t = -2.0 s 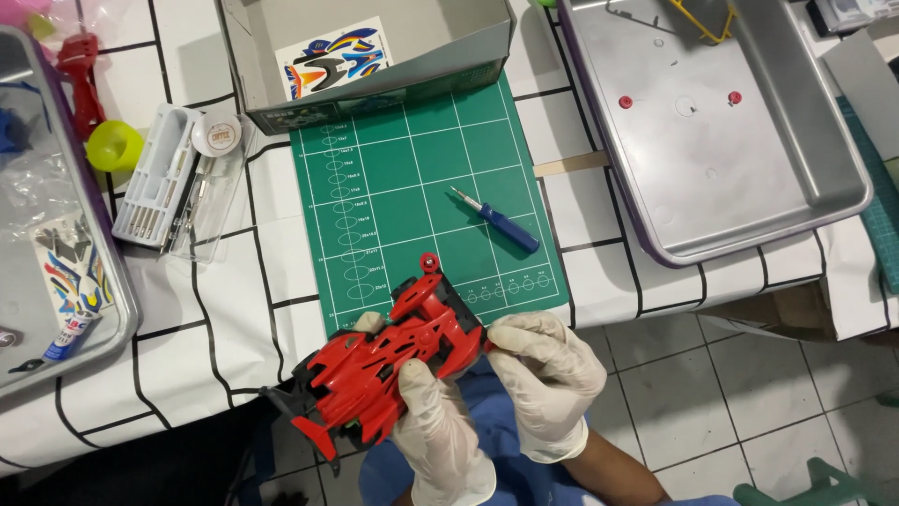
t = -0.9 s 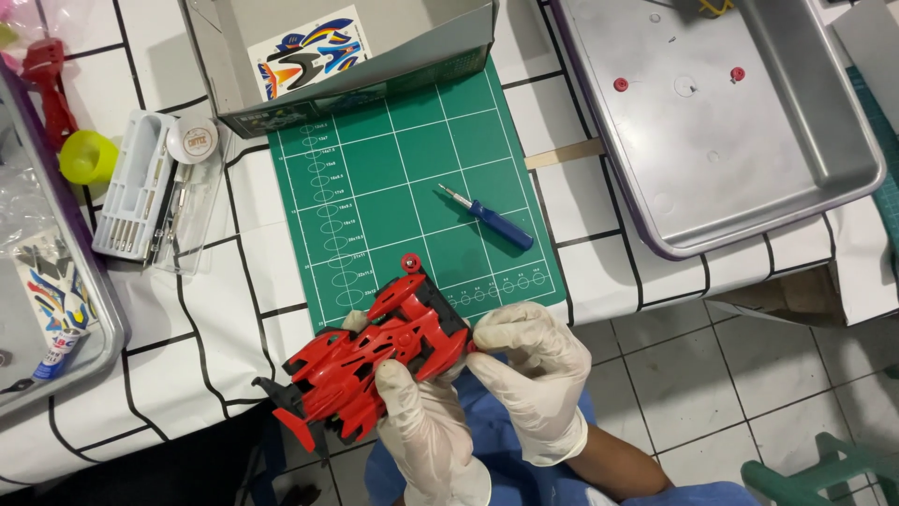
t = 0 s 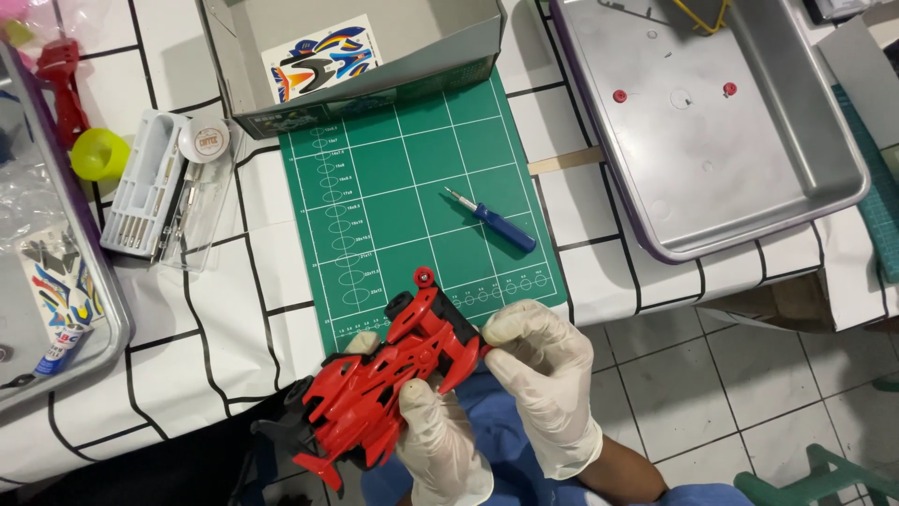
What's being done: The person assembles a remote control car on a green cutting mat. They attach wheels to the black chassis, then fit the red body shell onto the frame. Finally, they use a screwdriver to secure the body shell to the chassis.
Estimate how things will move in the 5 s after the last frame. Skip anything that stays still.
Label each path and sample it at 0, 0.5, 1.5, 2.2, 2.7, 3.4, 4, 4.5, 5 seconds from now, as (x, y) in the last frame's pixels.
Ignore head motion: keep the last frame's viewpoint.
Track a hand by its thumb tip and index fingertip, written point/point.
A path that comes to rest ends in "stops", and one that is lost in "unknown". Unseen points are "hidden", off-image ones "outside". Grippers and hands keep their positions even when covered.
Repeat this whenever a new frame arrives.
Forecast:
red toy car with black chassis: (379, 385) (378, 374) (352, 356) (367, 352) (383, 353) (387, 351) (391, 356) (411, 374) (416, 380)
small red guide roller: (486, 344) (486, 345) (459, 336) (466, 311) (472, 302) (473, 300) (470, 298) (472, 300) hidden
left hand: (406, 377)/(358, 338) (405, 378)/(360, 338) (373, 367)/(332, 318) (397, 349)/(334, 324) (415, 458)/(356, 427) (431, 488)/(375, 448) (427, 346)/(369, 320) (449, 367)/(389, 348) (459, 374)/(403, 366)
right hand: (488, 354)/(495, 343) (506, 345)/(496, 323) (695, 97)/(695, 72) (494, 317)/(498, 280) (486, 306)/(501, 269) (484, 304)/(500, 272) (483, 306)/(501, 268) (483, 306)/(503, 278) (480, 309)/(497, 285)

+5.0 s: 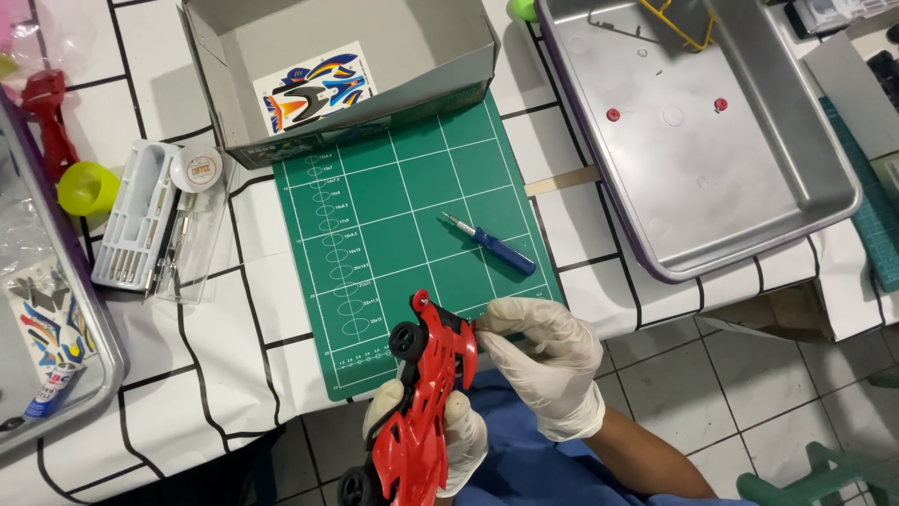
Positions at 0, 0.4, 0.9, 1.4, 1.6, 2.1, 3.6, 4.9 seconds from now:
red toy car with black chassis: (419, 410) (425, 410) (427, 404) (430, 403) (441, 403) (369, 368) (313, 315) (320, 318)
blue-handled screwdriver: (492, 245) (492, 245) (492, 245) (492, 245) (492, 245) (492, 245) (458, 303) (446, 304)
left hand: (462, 404)/(405, 395) (463, 407)/(404, 405) (444, 394)/(459, 399) (455, 381)/(425, 396) (449, 374)/(470, 393) (425, 349)/(381, 351) (327, 274)/(329, 273) (367, 306)/(332, 254)
right hand: (481, 336)/(497, 312) (479, 337)/(494, 305) (483, 332)/(487, 296) (484, 328)/(497, 301) (484, 326)/(491, 296) (499, 267)/(509, 221) (451, 306)/(445, 286) (444, 311)/(446, 288)

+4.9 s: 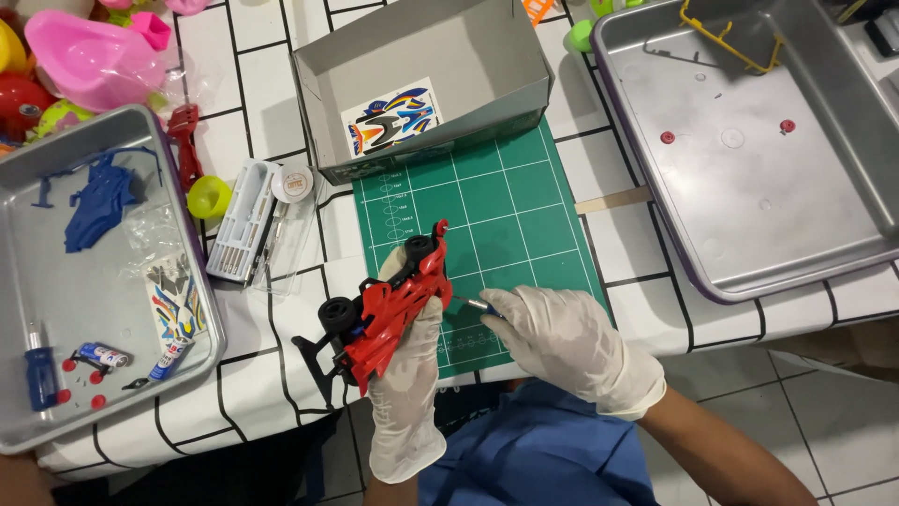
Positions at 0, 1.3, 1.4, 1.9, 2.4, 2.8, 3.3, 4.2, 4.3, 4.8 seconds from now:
right hand: (489, 316)/(492, 295) (486, 317)/(482, 290) (486, 313)/(487, 288) (470, 316)/(478, 308) (477, 316)/(489, 306) (477, 323)/(481, 314) (475, 315)/(476, 304) (472, 313)/(471, 307) (470, 303)/(468, 329) (479, 320)/(480, 295)

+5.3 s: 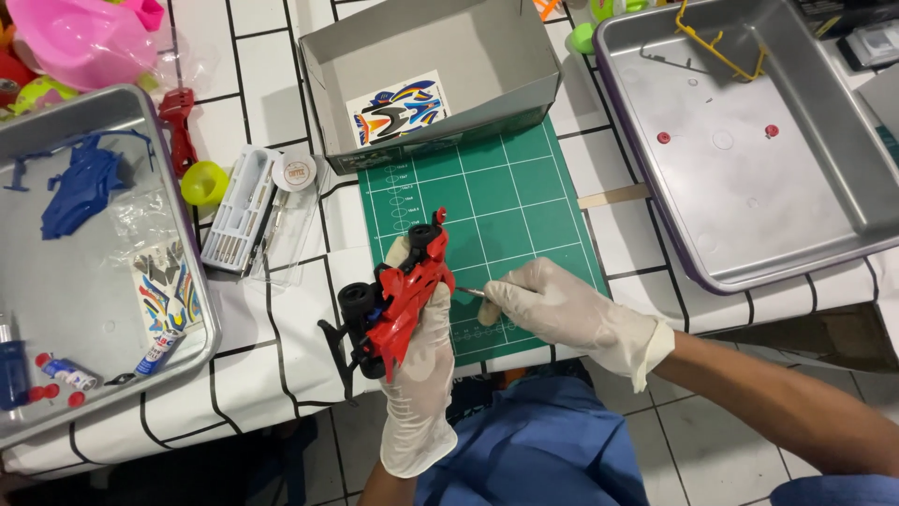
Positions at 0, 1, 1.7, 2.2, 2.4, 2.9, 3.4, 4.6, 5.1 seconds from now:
red toy car with black chassis: (395, 299) (391, 300) (399, 299) (407, 288) (410, 281) (463, 293) (466, 315) (478, 322) (468, 327)
blue-handled screwdriver: (499, 294) (498, 294) (503, 300) (535, 263) (546, 254) (560, 264) stops
small red guide roller: hidden hidden hidden (495, 313) (486, 335) (539, 323) (530, 363) hidden (524, 392)
small red guide roller: (771, 131) (771, 131) (771, 131) (771, 131) (771, 131) (788, 127) (814, 123) (529, 251) (519, 241)
left hand: (435, 288)/(403, 244) (430, 289)/(404, 246) (422, 301)/(409, 258) (460, 283)/(415, 246) (446, 276)/(407, 240) (478, 278)/(474, 263) (481, 303)/(479, 288) (502, 342)/(486, 311) (483, 324)/(475, 298)
right hand: (485, 287)/(487, 327) (487, 280)/(487, 327) (487, 298)/(492, 318) (544, 271)/(552, 255) (551, 293)/(563, 238) (801, 129)/(759, 118) (817, 129)/(813, 98) (539, 249)/(544, 219) (519, 251)/(530, 222)

